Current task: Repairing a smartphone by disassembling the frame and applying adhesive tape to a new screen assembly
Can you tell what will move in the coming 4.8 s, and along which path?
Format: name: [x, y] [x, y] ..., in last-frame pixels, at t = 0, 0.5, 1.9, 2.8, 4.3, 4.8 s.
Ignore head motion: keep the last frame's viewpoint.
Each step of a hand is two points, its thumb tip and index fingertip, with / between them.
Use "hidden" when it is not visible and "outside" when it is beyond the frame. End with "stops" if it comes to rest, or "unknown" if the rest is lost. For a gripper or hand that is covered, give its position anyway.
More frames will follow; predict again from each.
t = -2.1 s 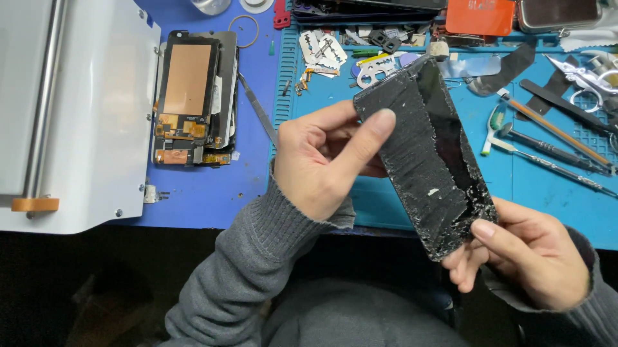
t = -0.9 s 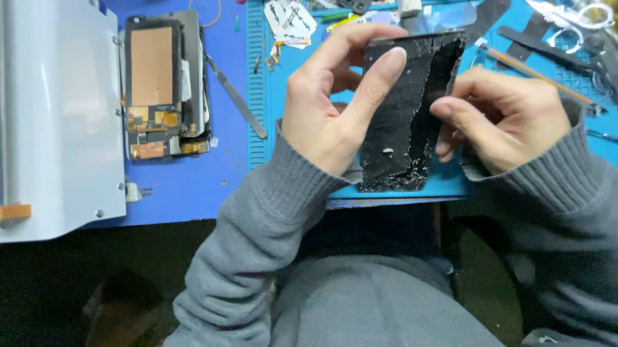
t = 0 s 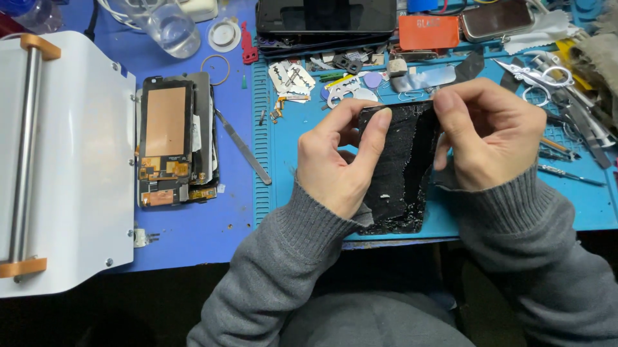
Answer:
right hand: [438, 91]/[433, 106] [440, 98]/[430, 103] [451, 107]/[442, 103] [438, 91]/[438, 106] [442, 113]/[440, 107] [449, 96]/[441, 107]

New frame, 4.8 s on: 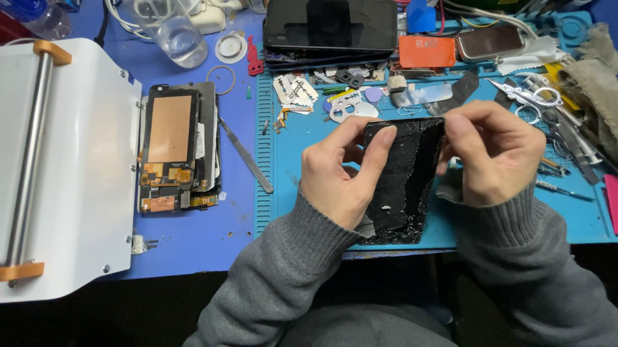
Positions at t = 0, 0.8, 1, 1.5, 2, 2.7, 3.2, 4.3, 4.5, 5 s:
left hand: [389, 133]/[388, 138] [389, 134]/[387, 139] [387, 133]/[386, 137] [392, 136]/[390, 141] [385, 124]/[392, 76] [472, 132]/[438, 124] [444, 114]/[435, 122] [426, 118]/[432, 118] [431, 117]/[430, 121] [429, 117]/[413, 124]
right hand: [451, 116]/[443, 125] [446, 106]/[442, 127] [438, 121]/[438, 123] [454, 121]/[440, 125] [433, 133]/[431, 123] [436, 136]/[435, 130] [435, 136]/[430, 128] [432, 135]/[431, 126] stops

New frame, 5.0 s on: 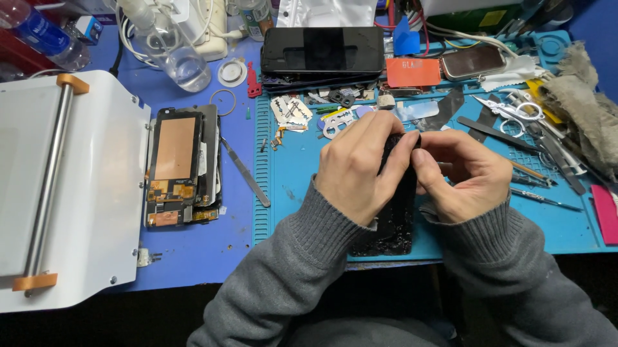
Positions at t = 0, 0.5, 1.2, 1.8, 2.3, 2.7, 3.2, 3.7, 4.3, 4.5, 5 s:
left hand: [411, 136]/[397, 142] [413, 135]/[396, 146] [406, 142]/[397, 149] [415, 138]/[377, 142] [395, 136]/[391, 146] [404, 140]/[392, 148] [405, 140]/[391, 143] [411, 141]/[393, 146] [403, 141]/[391, 146] [385, 138]/[391, 142] [380, 137]/[390, 138]

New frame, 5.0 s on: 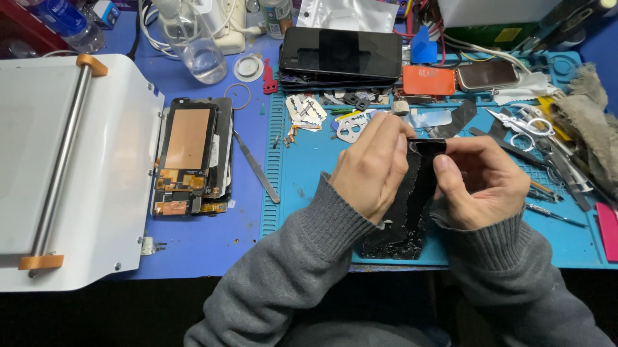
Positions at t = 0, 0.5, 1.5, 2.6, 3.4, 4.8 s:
left hand: [402, 138]/[409, 140] [404, 143]/[407, 146] [411, 150]/[411, 150] [408, 144]/[402, 149] [428, 146]/[411, 146] [405, 147]/[396, 147]

